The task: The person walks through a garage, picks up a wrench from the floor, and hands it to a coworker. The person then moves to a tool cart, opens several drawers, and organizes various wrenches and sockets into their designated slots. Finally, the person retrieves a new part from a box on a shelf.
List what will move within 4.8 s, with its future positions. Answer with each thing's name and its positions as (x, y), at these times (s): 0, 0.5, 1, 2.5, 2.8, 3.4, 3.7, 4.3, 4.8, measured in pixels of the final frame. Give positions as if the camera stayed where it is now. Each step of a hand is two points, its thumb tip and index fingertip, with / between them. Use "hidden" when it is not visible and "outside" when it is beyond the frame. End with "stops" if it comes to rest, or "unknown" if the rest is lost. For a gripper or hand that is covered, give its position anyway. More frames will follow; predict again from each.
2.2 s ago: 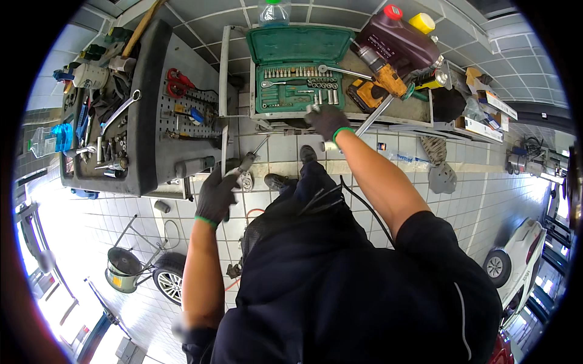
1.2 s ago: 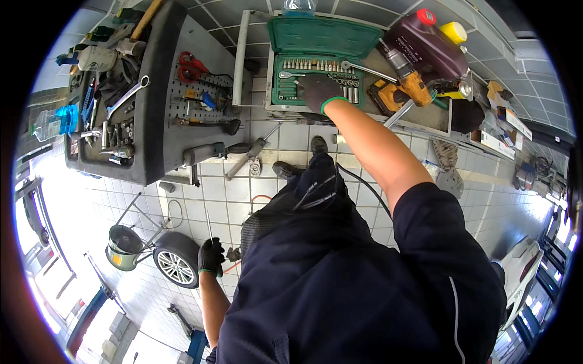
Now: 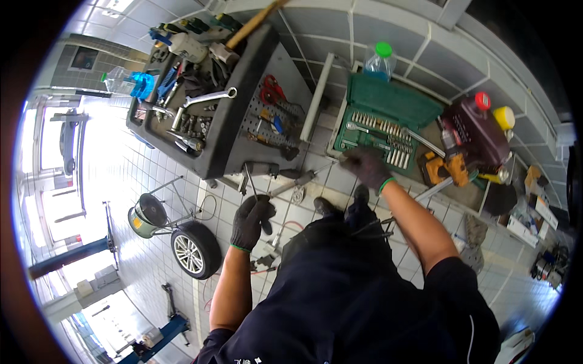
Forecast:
long green-handled screwdriver: (254, 191) (293, 121) (195, 7) (177, 185) (169, 178) (166, 163) (166, 167) (163, 174) (164, 174)
long chrome socket extension bar: hidden hidden hidden (166, 169) (166, 169) (165, 178) (158, 187) (154, 210) (168, 187)
drawer with green tool tray: hidden hidden (159, 168) (200, 158) (188, 177) (200, 170) stops
left hand: (263, 201)/(270, 200) (182, 133)/(187, 127) (215, 141)/(206, 129) (206, 195)/(216, 193) (180, 205)/(171, 203) (174, 183)/(176, 181) (166, 189)/(165, 186) (164, 212)/(160, 207) (181, 203)/(172, 191)
right hand: (344, 166)/(345, 158) (324, 129)/(320, 111) (174, 8)/outside (180, 188)/(186, 177) (172, 181)/(177, 173) (169, 172)/(173, 164) (171, 173)/(173, 164) (172, 188)/(171, 180) (163, 192)/(177, 179)

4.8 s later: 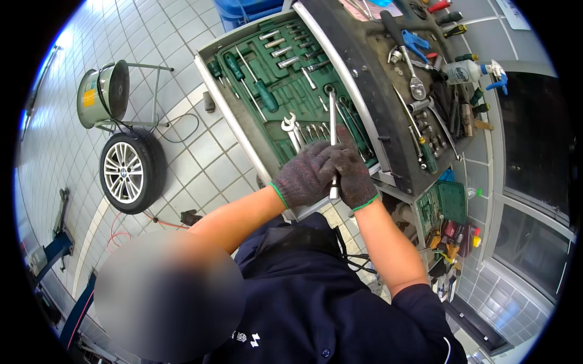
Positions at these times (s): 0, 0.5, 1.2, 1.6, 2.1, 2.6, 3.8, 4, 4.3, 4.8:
long chrome socket extension bar: (333, 144) (368, 186) (375, 202) (375, 200) (381, 201) (394, 203) (313, 108) (281, 79) (275, 73) (280, 73)
left hand: (329, 178)/(344, 158) (274, 108)/(272, 77) (215, 73)/(209, 58) (222, 70)/(218, 52) (251, 135)/(247, 107) (260, 155)/(257, 133) (260, 156)/(265, 132) (263, 159)/(268, 134) (265, 158)/(270, 134) (268, 148)/(264, 121)
right hand: (337, 153)/(333, 135) (353, 211)/(369, 174) (364, 230)/(376, 208) (370, 226)/(376, 216) (375, 225)/(379, 216) (387, 227)/(389, 216) (318, 130)/(318, 111) (288, 98)/(287, 81) (286, 91)/(290, 78) (376, 205)/(379, 194)

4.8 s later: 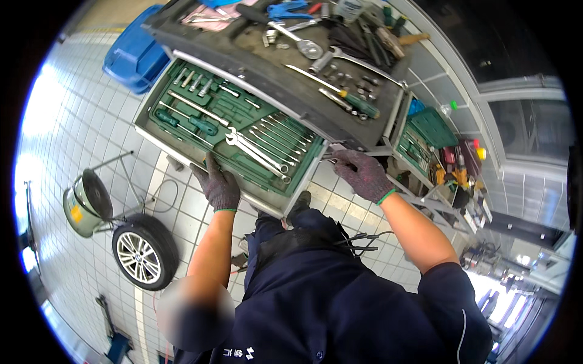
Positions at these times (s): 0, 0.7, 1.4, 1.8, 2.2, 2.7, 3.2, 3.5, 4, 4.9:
green and yellow screwdriver: (340, 92) (310, 107) (413, 19) outside outside hidden hidden hidden hidden hidden
black-handled ratchet wrench: (281, 29) (281, 29) (281, 29) (281, 29) (281, 29) (281, 29) (264, 24) (410, 75) (360, 295) (270, 61)
drawer with green tool tray: (232, 136) (227, 111) stops
left hand: (224, 172)/(208, 152) (286, 174)/(269, 154) (246, 129)/(222, 114) (246, 57)/(241, 32) (243, 60)/(238, 34) (237, 60)/(237, 31) (225, 148)/(224, 139) (284, 154)/(288, 147) (315, 145)/(318, 148) (175, 142)/(181, 140)
right hand: (336, 168)/(335, 157) (353, 143)/(355, 123) (473, 44)/(472, 30) unknown

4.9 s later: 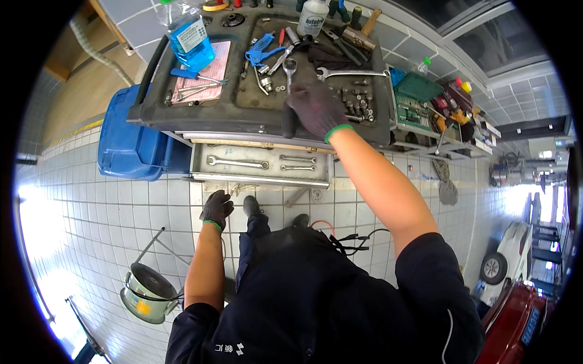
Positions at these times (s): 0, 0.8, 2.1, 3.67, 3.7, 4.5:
deep chrome socket: hidden (346, 123) (313, 234) hidden hidden hidden
drawer with green tool tray: (255, 139) hidden (262, 168) hidden hidden (255, 135)
drawer with pliers and sockets: (260, 145) (260, 145) hidden (259, 146) (257, 147) (258, 158)
left hand: (223, 190)/(224, 188) (235, 184)/(238, 183) (218, 189)/(216, 171) (184, 245)/(179, 234) (181, 251)/(176, 241) (198, 226)/(191, 211)
right hand: (295, 99)/(299, 89) (343, 135)/(347, 123) (313, 217)/(309, 216) (312, 159)/(308, 157) (313, 157)/(310, 156) (318, 164)/(312, 167)

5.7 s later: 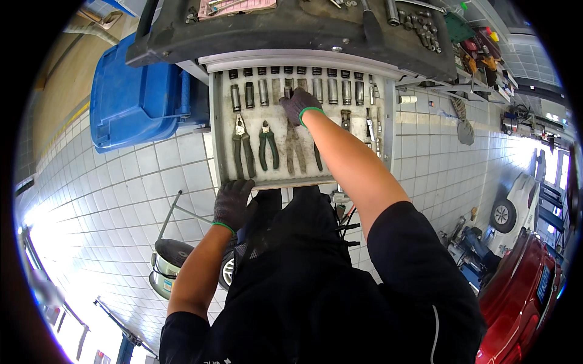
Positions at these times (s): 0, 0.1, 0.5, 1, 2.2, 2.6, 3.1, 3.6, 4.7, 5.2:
drawer with pliers and sockets: (302, 126) (301, 126) (300, 126) (299, 126) (296, 99) (296, 99) (296, 99) (296, 99) hidden hidden
drawer with three wrenches: hidden hidden hidden hidden (295, 131) (292, 112) (308, 109) (405, 162) hidden hidden
left hand: (256, 203)/(252, 181) (257, 204)/(252, 182) (257, 206)/(253, 185) (249, 202)/(249, 197) (277, 155)/(273, 146) (274, 126)/(269, 126) (294, 128)/(290, 117) (445, 118)/(460, 113) (432, 111)/(440, 103) (443, 115)/(450, 111)
right hand: (279, 105)/(294, 102) (276, 108)/(290, 100) (273, 95)/(284, 82) (288, 121)/(294, 108) (372, 255)/(371, 252) (349, 260)/(349, 260) (349, 248)/(348, 248) (376, 242)/(375, 240) (397, 230)/(395, 229) (421, 189)/(418, 190)

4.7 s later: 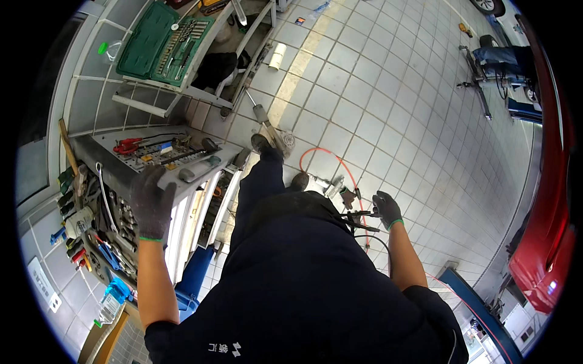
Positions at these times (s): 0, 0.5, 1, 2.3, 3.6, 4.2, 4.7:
left hand: (171, 186)/(162, 171) (170, 184)/(164, 170) (166, 181)/(162, 167) (164, 177)/(160, 169) (203, 109)/(198, 110) (230, 130)/(227, 133) (244, 22)/(225, 29)
right hand: (373, 197)/(376, 192) (337, 147)/(343, 143) (359, 143)/(363, 143) (372, 99)/(373, 102) (345, 39)/(349, 42) (368, 35)/(366, 36) outside

